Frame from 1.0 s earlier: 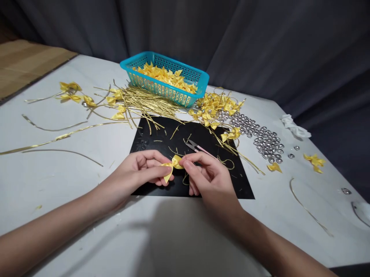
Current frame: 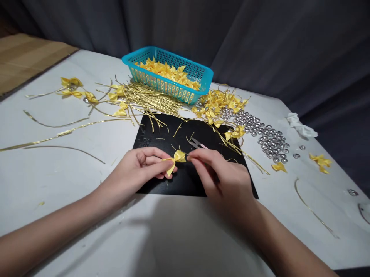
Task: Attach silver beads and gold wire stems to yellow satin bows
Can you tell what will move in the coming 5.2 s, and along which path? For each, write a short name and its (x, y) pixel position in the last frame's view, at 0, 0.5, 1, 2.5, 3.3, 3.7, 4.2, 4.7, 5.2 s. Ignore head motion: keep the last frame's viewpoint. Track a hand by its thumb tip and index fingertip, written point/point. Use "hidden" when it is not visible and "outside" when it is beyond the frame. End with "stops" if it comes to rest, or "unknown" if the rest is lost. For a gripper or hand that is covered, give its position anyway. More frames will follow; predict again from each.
yellow satin bow: (175, 161) (175, 162) (175, 162) (173, 165) (177, 163) (182, 166) (183, 164) (181, 165) (176, 174)
thin gold thread: (187, 155) (184, 161) (185, 161) (178, 172) hidden hidden hidden (183, 183) (180, 190)
left hand: (178, 161)/(174, 167) (177, 163)/(174, 169) (177, 162)/(174, 169) (169, 173)/(171, 174) (166, 177)/(175, 175) (160, 188)/(178, 182) (161, 186)/(178, 178) (166, 178)/(181, 174) (168, 179)/(181, 176)
right hand: (194, 161)/(188, 158) (192, 166)/(184, 167) (193, 167)/(184, 169) (181, 178)/(177, 175) (182, 174)/(178, 171) (184, 176)/(179, 174) (182, 173)/(175, 171) (192, 169)/(187, 153) (182, 166)/(174, 169)

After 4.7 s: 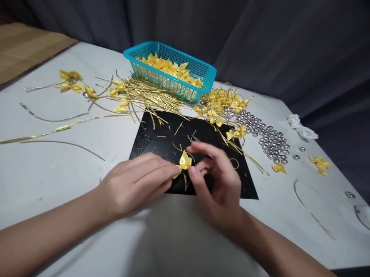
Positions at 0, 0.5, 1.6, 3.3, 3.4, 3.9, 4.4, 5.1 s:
yellow satin bow: (183, 164) (178, 173) (184, 186) (181, 172) (179, 163) (175, 159) (171, 163) (186, 176)
thin gold thread: (185, 182) (181, 189) (186, 188) (249, 156) (229, 160) (191, 173) (193, 176) (195, 194)
left hand: (167, 177)/(182, 173) (169, 177)/(182, 175) (172, 191)/(183, 195) (173, 178)/(178, 180) (177, 167)/(174, 170) (174, 158)/(177, 158) (174, 164)/(171, 168) unknown
right hand: (194, 168)/(190, 151) (183, 164)/(176, 167) (199, 166)/(190, 181) unknown

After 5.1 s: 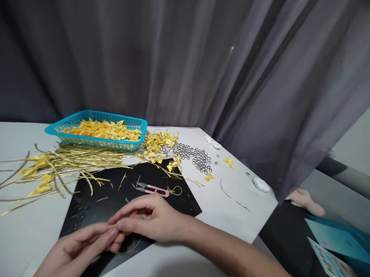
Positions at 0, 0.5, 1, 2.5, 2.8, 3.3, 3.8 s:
yellow satin bow: (123, 233) (123, 233) (123, 233) (121, 231) (120, 229) (107, 238) (117, 229)
thin gold thread: (134, 246) (136, 242) (138, 239) (127, 244) (124, 245) (155, 190) (159, 196)
silver bead: hidden hidden hidden (122, 216) (118, 220) (131, 211) (122, 226)
right hand: (117, 221)/(108, 217) (187, 160)/(184, 157) (181, 156)/(183, 158) (119, 226)/(126, 211) (121, 217)/(118, 217) (191, 152)/(188, 157) (191, 164)/(194, 155)

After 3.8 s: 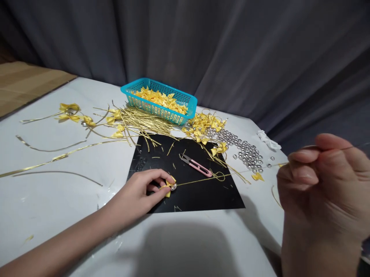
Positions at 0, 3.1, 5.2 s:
yellow satin bow: (169, 187) (174, 182) (163, 171)
thin gold thread: (227, 175) (230, 184) (227, 180)
left hand: (171, 185)/(174, 186) (174, 182)/(173, 182) (164, 163)/(160, 170)
right hand: (317, 149)/(317, 139) (266, 171)/(271, 163) unknown

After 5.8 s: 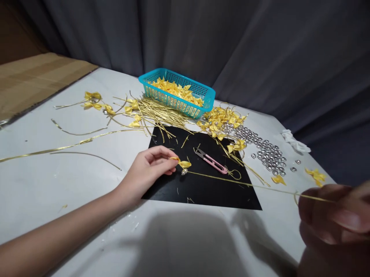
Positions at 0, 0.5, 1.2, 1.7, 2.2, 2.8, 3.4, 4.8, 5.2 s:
yellow satin bow: (182, 163) (187, 170) (187, 173) (186, 174) (186, 174) (186, 173) (178, 157) (184, 170) (185, 171)
thin gold thread: (249, 185) (228, 179) (193, 197) (192, 197) (192, 197) (192, 198) (185, 189) (192, 181) (193, 181)
left hand: (180, 160)/(176, 159) (188, 171)/(187, 171) (186, 174)/(183, 176) (185, 176)/(183, 176) (185, 175)/(184, 176) (184, 177)/(183, 176) (177, 156)/(177, 159) (183, 172)/(182, 173) (184, 173)/(182, 175)

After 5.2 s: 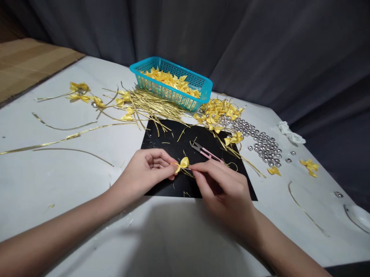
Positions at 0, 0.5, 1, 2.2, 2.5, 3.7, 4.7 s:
thin gold thread: (189, 175) (189, 175) (189, 175) (193, 185) (192, 179) (192, 178) (189, 172)
left hand: (180, 167)/(178, 170) (180, 166)/(179, 169) (179, 168)/(178, 170) (178, 159)/(178, 163) (179, 160)/(180, 163) (179, 162)/(179, 165) (183, 162)/(183, 162)

